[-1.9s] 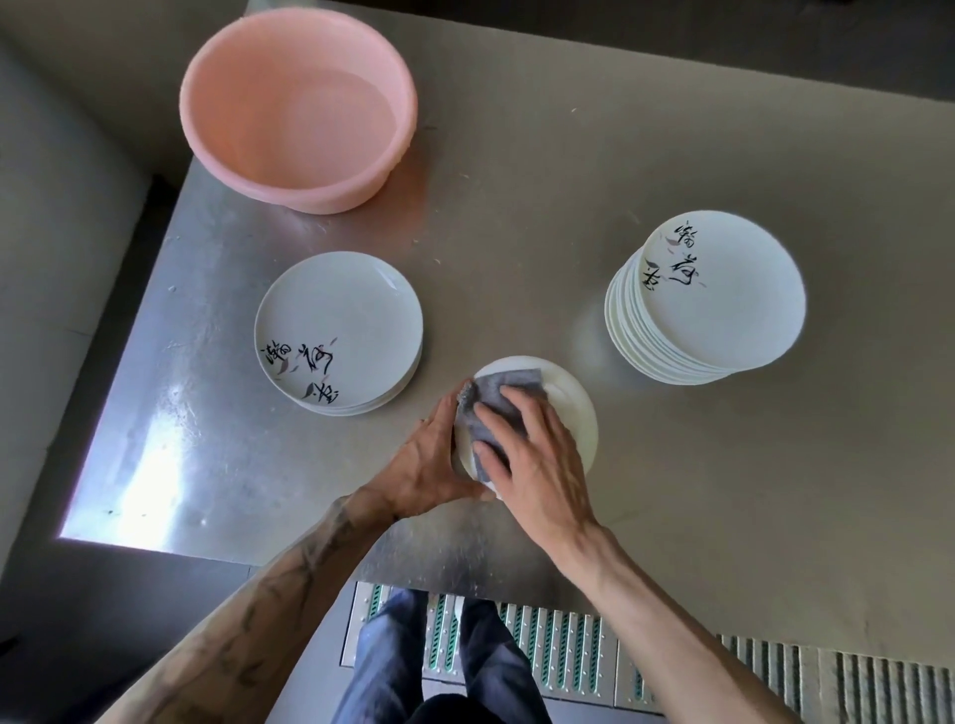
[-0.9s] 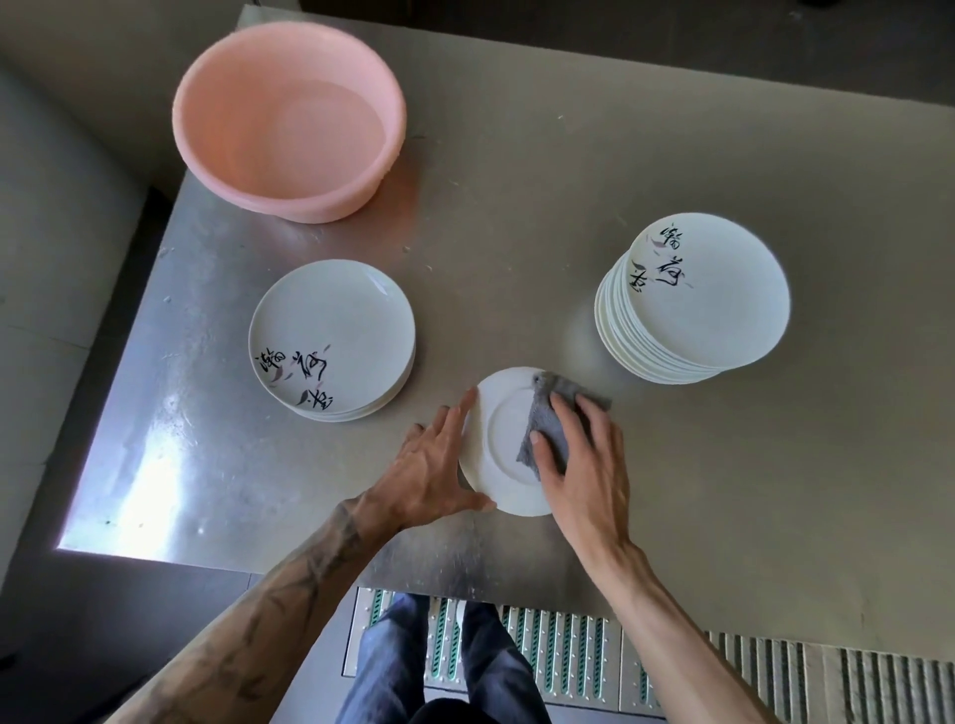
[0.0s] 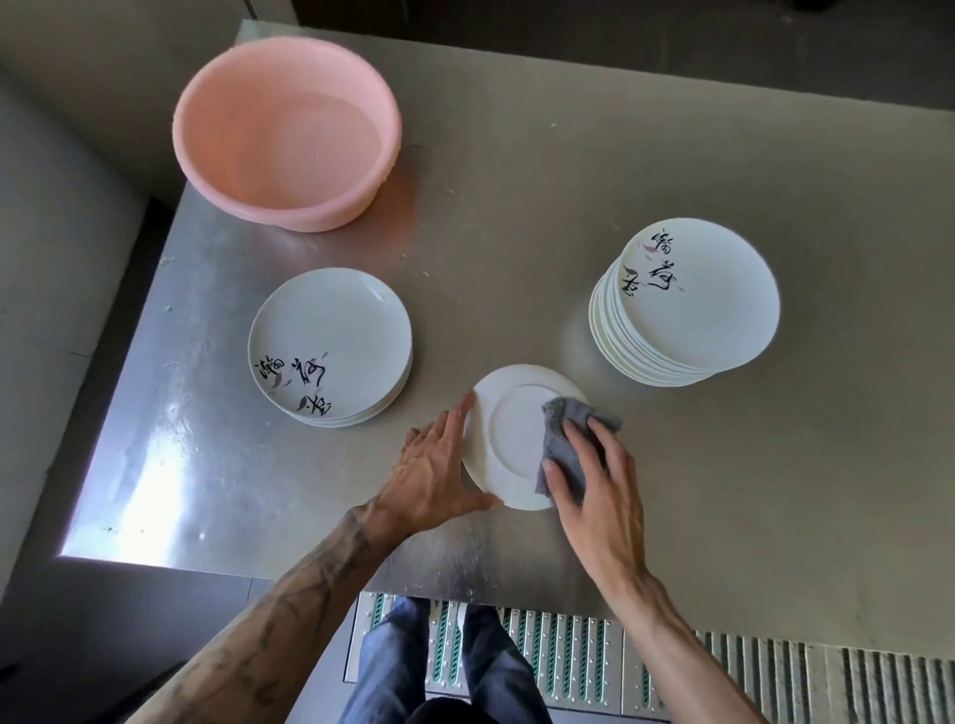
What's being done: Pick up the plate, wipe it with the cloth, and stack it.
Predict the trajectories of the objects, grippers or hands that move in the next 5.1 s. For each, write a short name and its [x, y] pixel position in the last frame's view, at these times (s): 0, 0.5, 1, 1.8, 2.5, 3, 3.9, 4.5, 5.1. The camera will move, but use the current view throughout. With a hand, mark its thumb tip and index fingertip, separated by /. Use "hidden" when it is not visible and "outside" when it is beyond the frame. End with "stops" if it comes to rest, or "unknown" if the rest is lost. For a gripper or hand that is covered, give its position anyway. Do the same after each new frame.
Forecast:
grey cloth: [570, 439] [576, 416] [585, 451] [585, 447] [583, 437] [585, 441] [600, 450] [575, 440] [550, 429]
white plate with calligraphy: [530, 436] [531, 437] [529, 417] [556, 381] [521, 357] [528, 295] [680, 287] [700, 290] [700, 290]
left hand: [505, 502]/[467, 394] [504, 501]/[468, 394] [499, 462]/[500, 391] [531, 373]/[548, 368] [479, 379]/[479, 340] [467, 321]/[471, 278] [666, 339]/[637, 248] [467, 320]/[458, 279] [326, 335]/[289, 278]
right hand: [550, 467]/[569, 428] [570, 435]/[578, 399] [592, 471]/[591, 441] [597, 462]/[593, 437] [600, 453]/[597, 425] [602, 455]/[597, 430] [615, 466]/[612, 440] [593, 454]/[587, 428] [569, 443]/[560, 415]

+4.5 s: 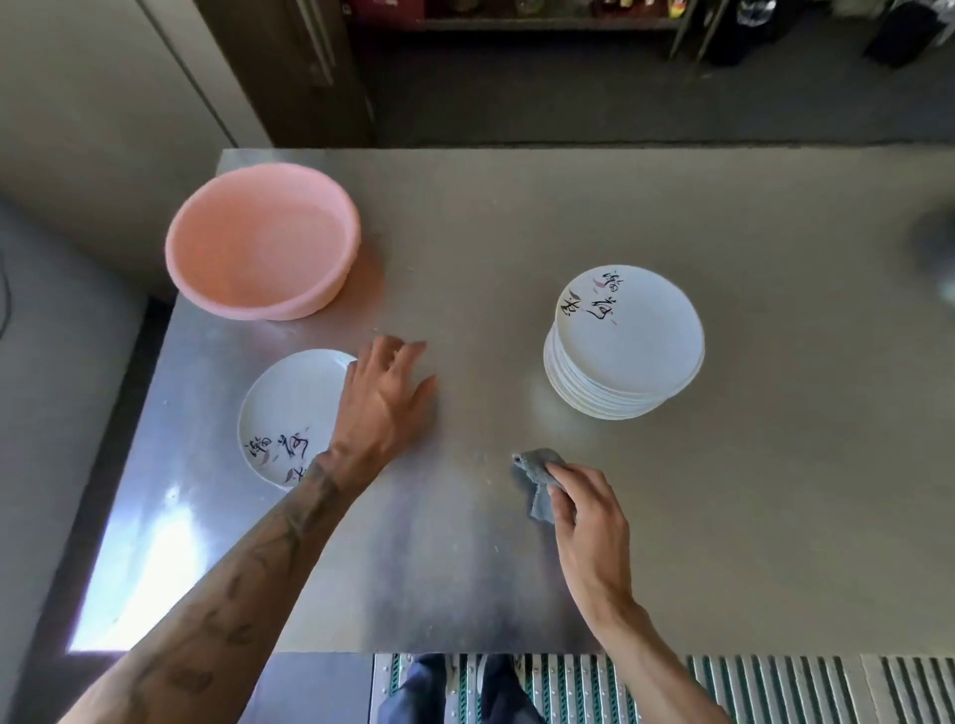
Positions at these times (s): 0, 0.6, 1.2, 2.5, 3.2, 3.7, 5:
grey cloth: [539, 479] [515, 472] [523, 455] [503, 456] [475, 483] [528, 474] [476, 486]
white plate with calligraphy: [310, 419] [314, 418] [363, 426] [499, 486] stops
left hand: [428, 383]/[417, 348] [306, 411]/[270, 365] [316, 391]/[303, 380] [496, 539]/[449, 440] [495, 550]/[452, 445] [498, 542]/[450, 443] [496, 540]/[449, 448]
right hand: [557, 491]/[548, 467] [533, 483]/[522, 458] [540, 469]/[532, 442] [507, 479]/[503, 448] [482, 517]/[468, 484] [531, 504]/[530, 468] [480, 524]/[464, 492]

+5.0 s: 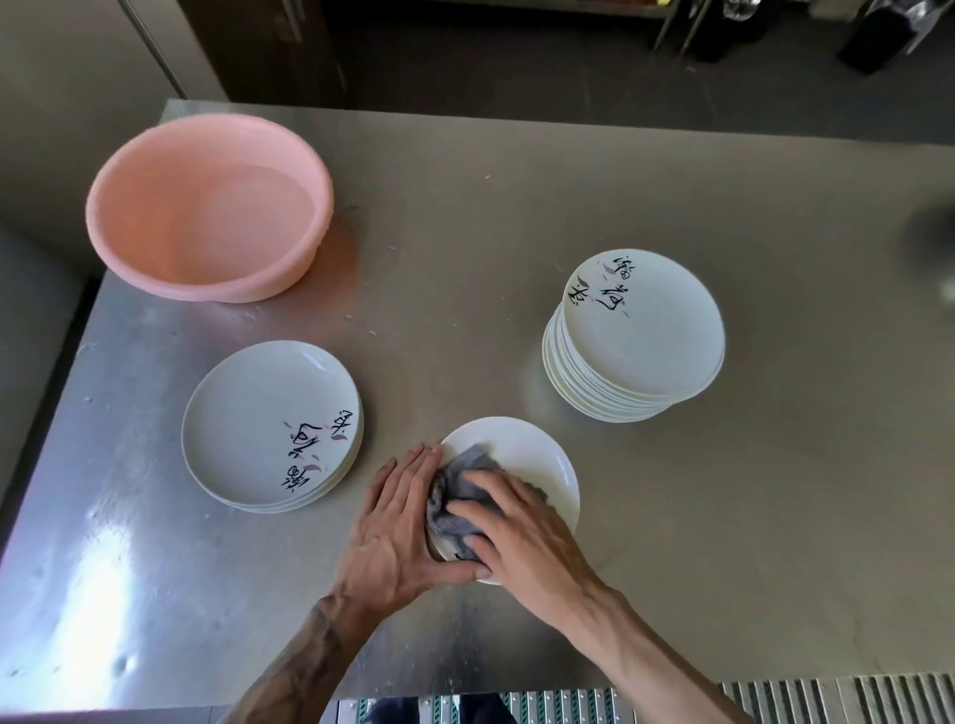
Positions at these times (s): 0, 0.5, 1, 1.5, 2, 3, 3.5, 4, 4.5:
grey cloth: [467, 499] [502, 510] [517, 460] [541, 507] [573, 466] [469, 453] [526, 457] [547, 479] [554, 528]
white plate with calligraphy: [501, 499] [502, 499] [502, 498] [504, 501] [495, 476] [482, 543] [493, 523] [499, 519] [499, 507]
left hand: [492, 563]/[436, 454] [492, 568]/[436, 449] [493, 564]/[436, 449] [487, 594]/[438, 453] [479, 534]/[459, 486] [447, 614]/[438, 455] [458, 599]/[440, 451] [466, 593]/[436, 452] [475, 586]/[428, 448]
right hand: [472, 543]/[453, 505] [506, 557]/[496, 515] [526, 502]/[516, 462] [552, 543]/[544, 520] [605, 486]/[593, 461] [479, 477]/[466, 460] [532, 478]/[523, 466] [539, 515]/[541, 484] [531, 574]/[552, 526]

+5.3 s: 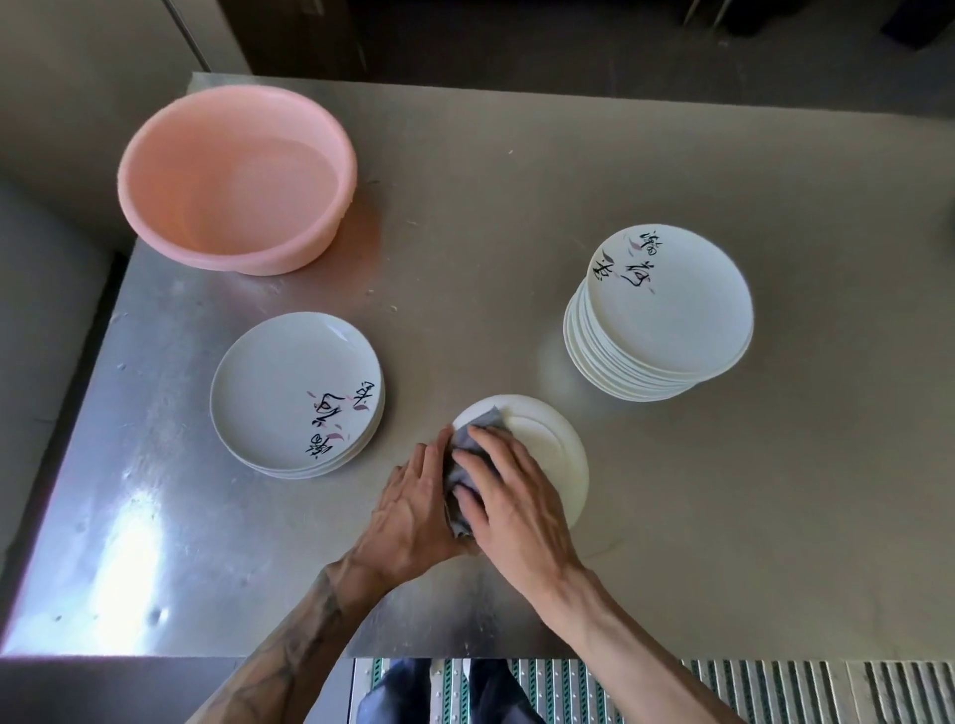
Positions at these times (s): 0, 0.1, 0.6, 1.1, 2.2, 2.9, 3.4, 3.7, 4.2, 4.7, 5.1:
grey cloth: [472, 463] [472, 473] [483, 451] [515, 422] [559, 486] [564, 477] [558, 470] stops
white plate with calligraphy: [516, 470] [516, 474] [521, 470] [516, 471] [507, 458] [499, 371] [655, 239] [686, 250] [671, 276] [675, 288] [680, 296]
left hand: [489, 540]/[447, 427] [488, 541]/[446, 428] [503, 546]/[452, 425] [499, 549]/[446, 433] [491, 537]/[435, 425] [455, 401]/[466, 379] [577, 273]/[584, 271] [626, 279]/[626, 279] [626, 331]/[616, 326] [629, 323]/[621, 286] [596, 345]/[596, 311]
right hand: [465, 485]/[462, 455] [463, 498]/[459, 467] [481, 460]/[478, 436] [521, 435]/[515, 409] [569, 505]/[564, 476] [583, 486]/[575, 465] [581, 479]/[569, 457] [577, 471]/[567, 451] [579, 473]/[570, 451] [580, 475]/[570, 453] [572, 477]/[562, 454]

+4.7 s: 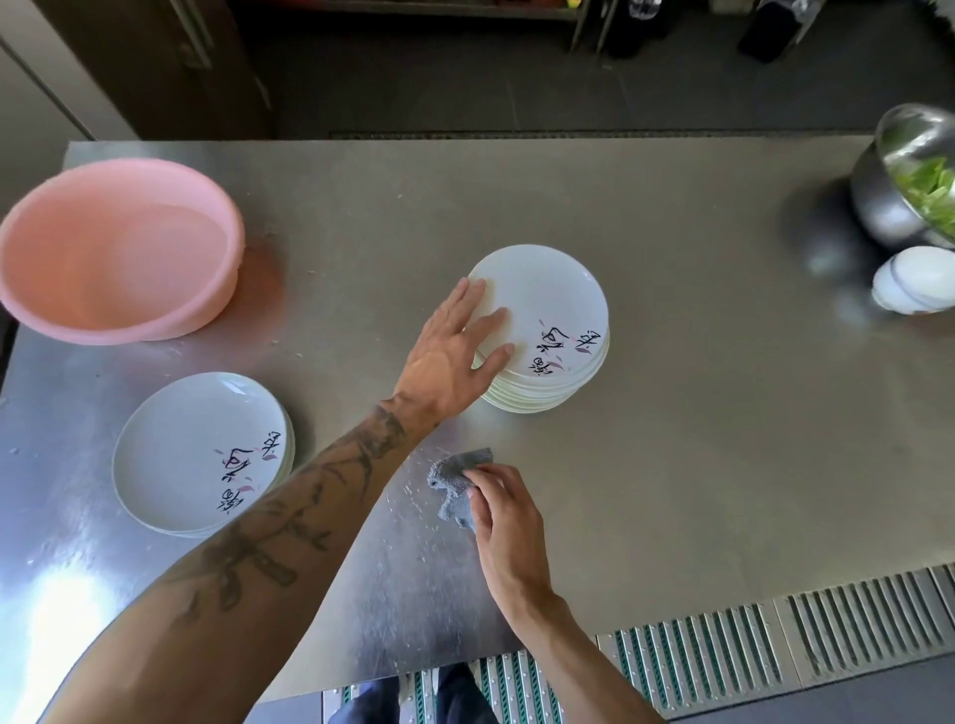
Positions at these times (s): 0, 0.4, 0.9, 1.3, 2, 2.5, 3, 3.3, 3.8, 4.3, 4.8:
grey cloth: [458, 482] [453, 483] [431, 492] [430, 492] [424, 487] [429, 478] [409, 468] [392, 464] [398, 505] [441, 497] [406, 480]
white plate with calligraphy: [200, 452] [200, 452] [200, 452] [200, 453] [218, 462] [405, 506] [414, 492] stops
left hand: [503, 348]/[496, 316] [472, 373]/[472, 342] [212, 443]/[151, 407] [218, 441]/[147, 402] [178, 426]/[139, 410] [366, 471]/[357, 460] [400, 551]/[351, 461] stops
right hand: [478, 489]/[469, 470] [471, 492]/[461, 472] [455, 497]/[443, 477] [458, 496]/[448, 477] [456, 492]/[444, 471] [456, 493]/[444, 470] [402, 507]/[397, 474] [392, 505]/[379, 471] [403, 541]/[381, 513] [445, 533]/[437, 495] [409, 519]/[400, 478]

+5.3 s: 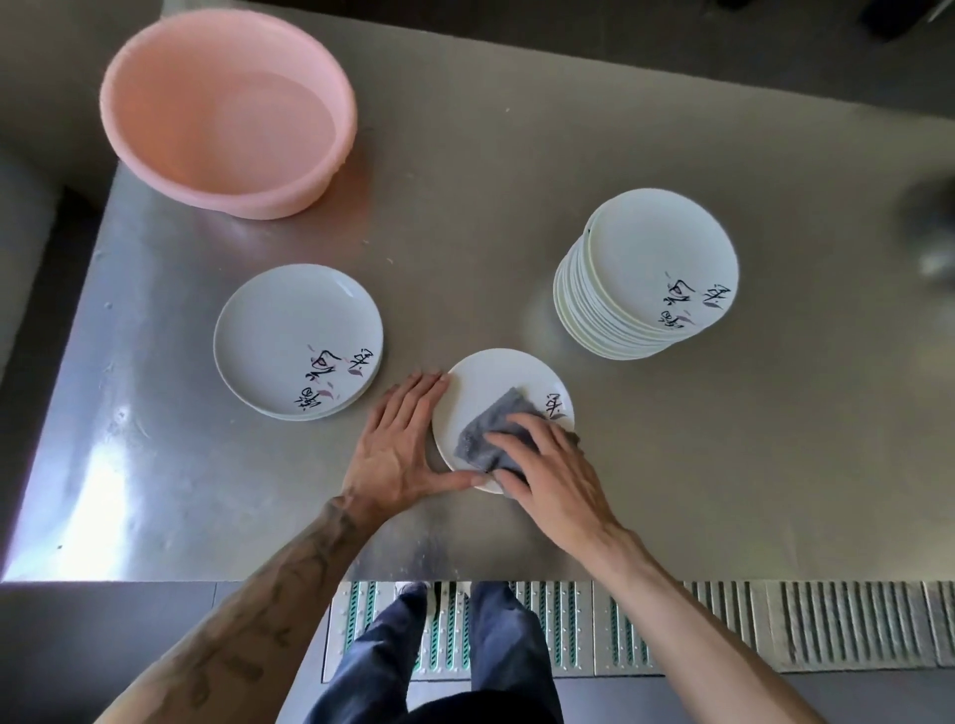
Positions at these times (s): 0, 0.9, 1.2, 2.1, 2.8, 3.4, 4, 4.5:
grey cloth: [503, 434] [505, 384] [496, 442] [564, 423] [524, 381] [497, 374] [461, 368] [525, 436]
white plate with calligraphy: [503, 421] [502, 419] [504, 420] [511, 416] [475, 385] [474, 410] [481, 415] [483, 414]
left hand: [486, 475]/[440, 378] [487, 470]/[438, 379] [487, 480]/[440, 380] [481, 467]/[444, 388] [472, 419]/[420, 337] [467, 465]/[421, 366] [466, 474]/[427, 379] [463, 480]/[426, 375]
right hand: [502, 474]/[493, 434] [501, 420]/[497, 379] [487, 484]/[477, 450] [585, 434]/[571, 411] [548, 383]/[534, 362] [510, 390]/[503, 358] [467, 381]/[455, 351] [509, 465]/[530, 419]

